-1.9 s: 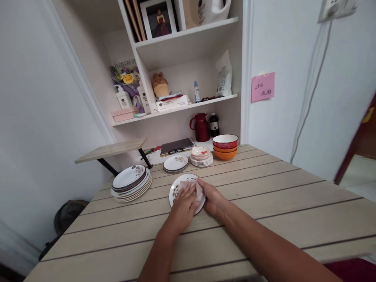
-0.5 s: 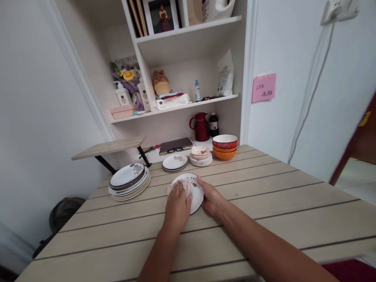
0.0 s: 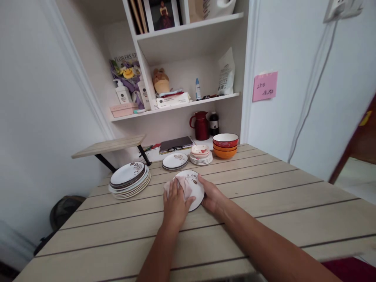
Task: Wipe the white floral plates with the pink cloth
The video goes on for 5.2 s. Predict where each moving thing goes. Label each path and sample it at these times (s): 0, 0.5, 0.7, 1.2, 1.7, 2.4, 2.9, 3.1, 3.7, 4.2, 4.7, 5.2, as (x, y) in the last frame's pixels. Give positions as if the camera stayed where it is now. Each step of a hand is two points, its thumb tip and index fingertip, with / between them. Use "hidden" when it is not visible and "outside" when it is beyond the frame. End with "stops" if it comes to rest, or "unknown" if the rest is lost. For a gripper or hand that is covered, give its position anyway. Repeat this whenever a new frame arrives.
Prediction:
pink cloth: (179, 187) (179, 186) (191, 189) (180, 187) (178, 187) (181, 185) (192, 188) (187, 186) (186, 184) (180, 186) (171, 186) (191, 191)
left hand: (190, 198)/(182, 183) (188, 191)/(184, 180) (198, 201)/(197, 187) (186, 196)/(185, 185) (179, 193)/(179, 187) (185, 192)/(172, 179) (194, 196)/(193, 181) (189, 193)/(184, 181) (198, 199)/(204, 199) (193, 198)/(193, 194) (184, 191)/(186, 183) (207, 209)/(210, 197)

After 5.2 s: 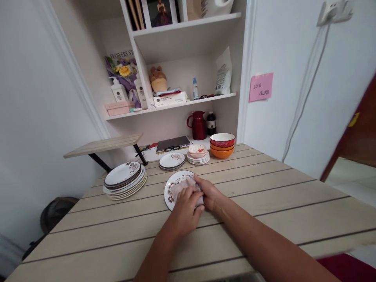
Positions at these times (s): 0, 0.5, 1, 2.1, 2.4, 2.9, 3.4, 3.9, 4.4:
pink cloth: (188, 190) (188, 194) (189, 185) (195, 192) (181, 181) (195, 189) (188, 190) (177, 187) (189, 189)
left hand: (203, 209)/(207, 197) (175, 186)/(175, 178) (193, 201)/(200, 188) (198, 197)/(198, 195) (183, 191)/(181, 179) (200, 202)/(199, 187) (191, 191)/(190, 192) (183, 190)/(177, 186) (197, 199)/(189, 181)

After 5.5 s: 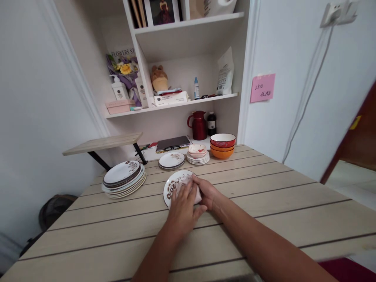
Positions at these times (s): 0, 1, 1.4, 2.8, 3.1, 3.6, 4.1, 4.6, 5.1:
pink cloth: (188, 191) (178, 187) (191, 192) (190, 191) (193, 195) (190, 195) (186, 195) (182, 203) (183, 188)
left hand: (205, 207)/(196, 184) (190, 193)/(179, 178) (197, 198)/(201, 187) (203, 205)/(196, 184) (186, 190)/(190, 182) (172, 183)/(177, 180) (172, 186)/(180, 185) (170, 185)/(185, 187) (168, 184)/(182, 181)
right hand: (191, 175)/(183, 182) (191, 174)/(184, 177) (190, 174)/(183, 181) (188, 178)/(183, 182) (189, 179)/(186, 179) (193, 176)/(186, 179) (197, 173)/(200, 162) (185, 205)/(174, 189) (187, 187)/(184, 179)

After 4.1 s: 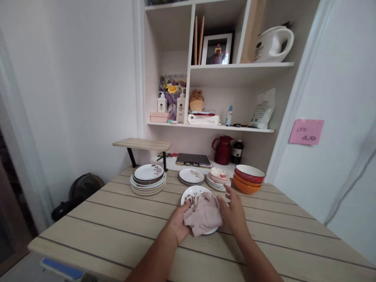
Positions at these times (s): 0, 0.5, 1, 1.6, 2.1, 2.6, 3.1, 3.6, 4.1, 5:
white floral plate: (200, 209) (202, 214) (199, 209) (203, 215) (204, 213) (203, 214) (206, 220) (206, 217) (203, 214) (205, 217)
pink cloth: (203, 214) (199, 219) (202, 206) (200, 203) (198, 206) (209, 223) (203, 200) (199, 214) (215, 231) (212, 227)
left hand: (192, 200)/(200, 202) (191, 197)/(204, 205) (189, 197)/(202, 198) (192, 197)/(204, 200) (191, 196)/(206, 202) (191, 197)/(205, 200) (195, 199)/(207, 204) (191, 196)/(208, 202) stops
right hand: (220, 196)/(224, 186) (201, 223)/(194, 203) (206, 206)/(204, 197) (203, 208)/(199, 197) (201, 215)/(192, 205) (204, 217)/(204, 214) (206, 204)/(204, 194) (200, 213)/(194, 199) (211, 221)/(210, 219) (207, 218)/(203, 215)

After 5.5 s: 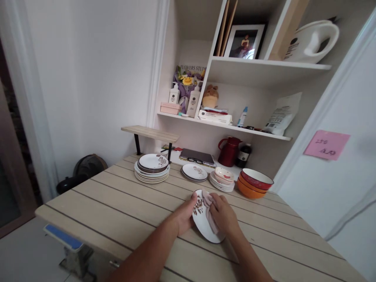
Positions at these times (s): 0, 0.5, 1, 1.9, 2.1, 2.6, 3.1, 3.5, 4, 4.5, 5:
white floral plate: (208, 216) (208, 215) (209, 222) (210, 225) (212, 223) (211, 222) (215, 225) (212, 223) stops
pink cloth: (210, 211) (203, 221) (208, 220) (205, 224) (209, 215) (208, 223) (214, 226) (208, 223) (213, 226) (215, 221) (211, 223)
left hand: (197, 193)/(209, 199) (195, 191)/(212, 202) (199, 193)/(212, 204) (201, 194)/(212, 204) (202, 194)/(212, 205) (204, 196)/(210, 203) (210, 202)/(214, 208) (208, 199)/(212, 201) (209, 201)/(213, 207) (208, 202)/(212, 207) (207, 201)/(210, 203)
right hand: (214, 205)/(210, 197) (202, 211)/(195, 202) (207, 206)/(206, 206) (201, 206)/(199, 204) (207, 203)/(206, 203) (204, 207)/(202, 205) (209, 205)/(209, 208) (204, 204)/(202, 203) (209, 207)/(209, 206) (213, 204)/(212, 203) (208, 205)/(205, 202)

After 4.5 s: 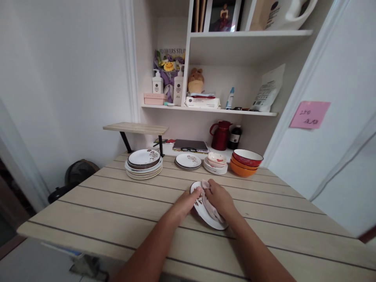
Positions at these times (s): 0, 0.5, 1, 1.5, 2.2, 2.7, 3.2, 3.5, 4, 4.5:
pink cloth: (211, 204) (206, 207) (212, 210) (211, 203) (213, 205) (207, 212) (214, 210) (208, 210) (213, 211) (212, 206)
right hand: (207, 189)/(206, 189) (202, 191)/(199, 189) (207, 194)/(206, 192) (209, 189)/(206, 188) (209, 190)/(208, 191) (200, 197)/(196, 195) (207, 193)/(206, 192) (201, 194)/(199, 194) (206, 195)/(204, 193) (208, 191)/(206, 190)

